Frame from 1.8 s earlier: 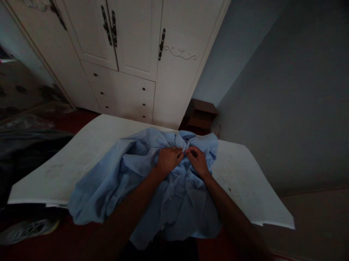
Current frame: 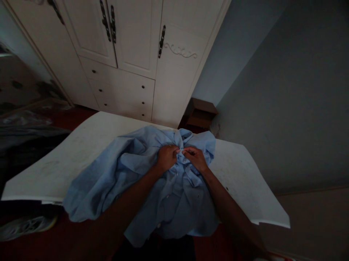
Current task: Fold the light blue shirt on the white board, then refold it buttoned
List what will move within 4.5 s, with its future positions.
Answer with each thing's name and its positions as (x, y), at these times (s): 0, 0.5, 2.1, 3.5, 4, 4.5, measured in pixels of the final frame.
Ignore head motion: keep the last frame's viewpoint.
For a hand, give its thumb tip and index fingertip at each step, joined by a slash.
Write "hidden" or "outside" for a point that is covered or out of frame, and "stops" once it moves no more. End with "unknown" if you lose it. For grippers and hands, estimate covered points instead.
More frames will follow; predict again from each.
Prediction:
light blue button-up shirt: (159, 185) (159, 185) (159, 185) (157, 192) (155, 193) (144, 188)
left hand: (178, 150)/(179, 154) (174, 152)/(180, 152) (178, 151)/(178, 156) (138, 110)/(128, 118) (140, 196)/(153, 160) (59, 112)/(66, 106)
right hand: (182, 151)/(182, 153) (182, 151)/(181, 154) (182, 150)/(184, 154) (235, 131)/(227, 135) unknown

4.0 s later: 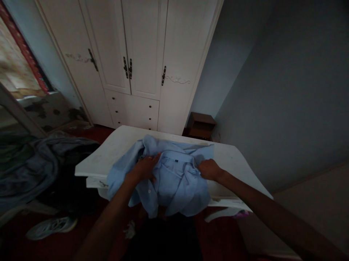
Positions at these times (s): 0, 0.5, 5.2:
light blue button-up shirt: (164, 176) (160, 156) (125, 152)
left hand: (153, 178)/(161, 154) (123, 120)/(123, 118) unknown

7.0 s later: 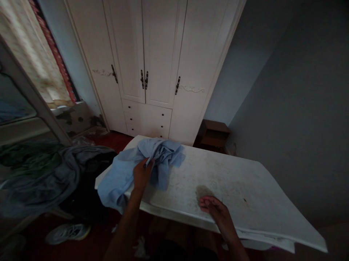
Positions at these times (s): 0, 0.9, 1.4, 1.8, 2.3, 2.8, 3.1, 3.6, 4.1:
light blue button-up shirt: (141, 159) (181, 191) (230, 182) (229, 175) (191, 169) (188, 187) (188, 188) (200, 193) (193, 191)
right hand: (207, 201)/(203, 199) (206, 187)/(205, 189) outside outside (272, 93)/(288, 93) (235, 176)/(234, 168) (248, 194)/(245, 188) (258, 188)/(258, 193) (234, 206)/(229, 203)

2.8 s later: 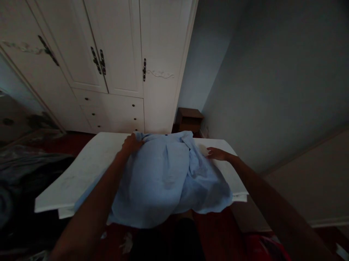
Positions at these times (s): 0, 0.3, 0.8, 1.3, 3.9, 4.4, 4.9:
light blue button-up shirt: (164, 178) (163, 179) (172, 183) (166, 182) (156, 177) stops
left hand: (145, 142)/(135, 137) (121, 168)/(107, 167) (130, 166)/(128, 164) (132, 186)/(128, 178) (104, 138)/(96, 142) (104, 136)/(99, 145) unknown
right hand: (205, 158)/(204, 151) (215, 170)/(213, 165) (220, 164)/(220, 168) (203, 185)/(200, 183) (242, 141)/(239, 136) (204, 172)/(201, 163) (198, 174)/(196, 165)

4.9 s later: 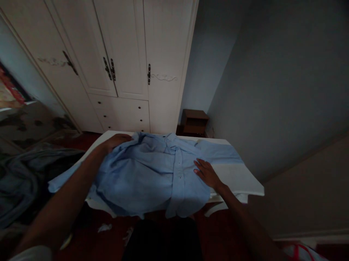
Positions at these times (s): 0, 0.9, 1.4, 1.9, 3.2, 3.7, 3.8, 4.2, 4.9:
light blue button-up shirt: (155, 173) (165, 177) (161, 176) (153, 177) (149, 173) (152, 176) stops
right hand: (195, 170)/(194, 162) (194, 169)/(194, 162) (184, 165)/(184, 158) (167, 153)/(170, 148) (170, 154)/(172, 149) stops

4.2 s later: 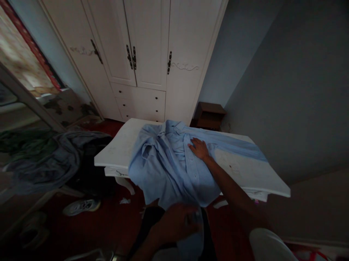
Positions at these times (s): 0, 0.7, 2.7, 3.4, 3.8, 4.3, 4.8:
right hand: (189, 145)/(190, 140) (189, 145)/(190, 141) (189, 143)/(189, 141) (184, 129)/(180, 127) (185, 130)/(184, 123) (210, 142)/(210, 133) (236, 144)/(233, 146)

